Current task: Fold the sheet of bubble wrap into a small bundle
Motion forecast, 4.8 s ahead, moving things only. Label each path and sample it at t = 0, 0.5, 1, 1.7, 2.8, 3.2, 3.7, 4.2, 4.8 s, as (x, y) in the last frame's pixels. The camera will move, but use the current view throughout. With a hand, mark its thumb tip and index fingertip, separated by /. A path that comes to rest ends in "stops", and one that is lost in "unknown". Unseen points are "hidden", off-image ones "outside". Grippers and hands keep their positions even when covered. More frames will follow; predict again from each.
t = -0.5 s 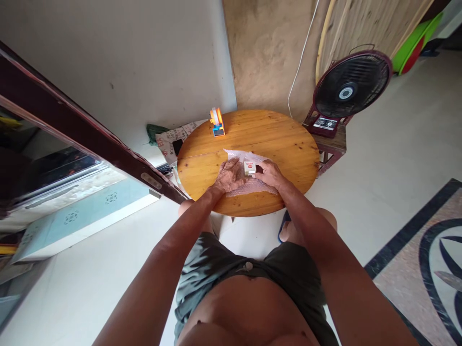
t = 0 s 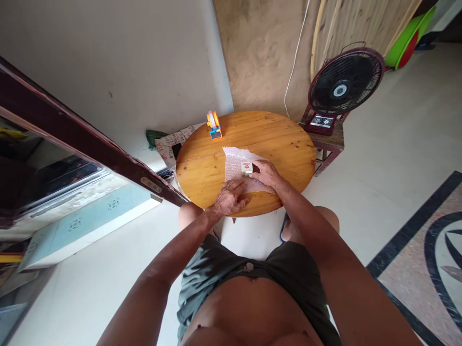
left hand: (247, 200)/(248, 185) (243, 187)/(249, 184) (245, 166)/(247, 165) (248, 164)/(245, 167) (244, 160)/(242, 161) (250, 189)/(254, 174) (252, 186)/(253, 168) (255, 182)/(255, 166) (256, 172)/(254, 166)
right hand: (248, 175)/(246, 161) (248, 170)/(246, 160) (257, 163)/(249, 160) (254, 166)/(253, 164) (247, 165)/(253, 163) (250, 164)/(253, 163) (256, 163)/(255, 160) (263, 162)/(263, 159) (262, 164)/(261, 159)

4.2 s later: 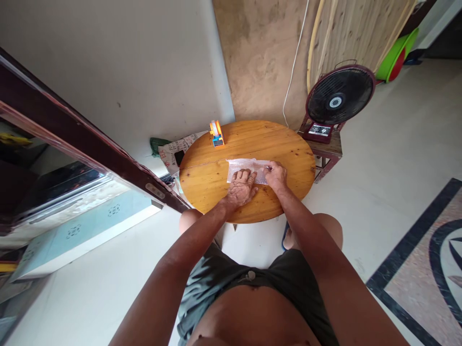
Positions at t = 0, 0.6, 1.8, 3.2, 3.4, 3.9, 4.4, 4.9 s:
left hand: (256, 188)/(256, 173) (257, 179)/(256, 172) (257, 180)/(258, 175) (264, 187)/(257, 182) (262, 189)/(257, 180) (248, 188)/(253, 172) (251, 188)/(257, 176) (256, 178)/(255, 170)
right hand: (264, 169)/(264, 166) (263, 170)/(262, 165) (267, 168)/(272, 160) (260, 172)/(263, 165) (260, 172)/(264, 169) (261, 173)/(263, 175) (262, 167)/(262, 170) (259, 174)/(259, 172)

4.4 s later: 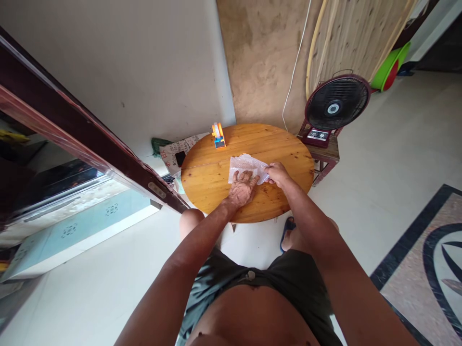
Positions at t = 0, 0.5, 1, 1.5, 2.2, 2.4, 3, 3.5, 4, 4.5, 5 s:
left hand: (252, 189)/(258, 177) (257, 179)/(256, 172) (256, 183)/(257, 173) (256, 183)/(259, 175) (254, 187)/(256, 176) (253, 188)/(256, 177) (251, 190)/(256, 176) (245, 178)/(255, 167) (249, 167)/(252, 161) (247, 167)/(251, 159) (231, 166)/(228, 156)
right hand: (262, 169)/(263, 171) (260, 175)/(260, 173) (262, 177)/(261, 176) (259, 173)/(261, 175) (256, 169)/(258, 173) (255, 169)/(256, 171) (253, 164)/(253, 173) (253, 170)/(250, 170) (248, 176)/(250, 169) (247, 182)/(247, 168) (248, 182)/(247, 169)

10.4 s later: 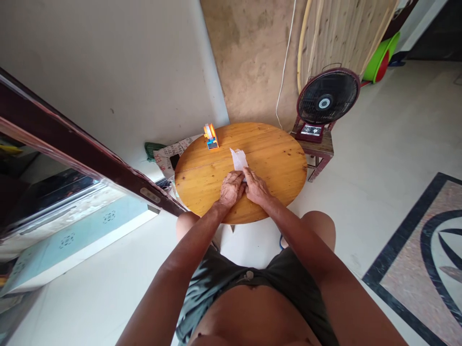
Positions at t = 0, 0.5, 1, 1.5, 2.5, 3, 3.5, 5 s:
right hand: (247, 185)/(243, 168) (245, 185)/(242, 171) (240, 162)/(244, 169) (238, 154)/(244, 163) (238, 158)/(240, 145) (238, 158)/(240, 144) (238, 157)/(237, 142) (239, 156)/(237, 146)

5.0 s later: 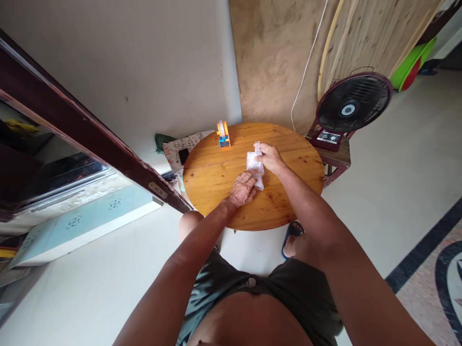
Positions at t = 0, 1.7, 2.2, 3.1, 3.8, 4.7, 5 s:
sheet of bubble wrap: (256, 165) (255, 167) (253, 178) (254, 186) (255, 183) (257, 173) (256, 175)
right hand: (253, 158)/(251, 148) (255, 164)/(250, 150) (257, 177)/(249, 169) (259, 188)/(249, 183) (261, 183)/(253, 182) (262, 170)/(255, 170) (260, 171)/(255, 172)

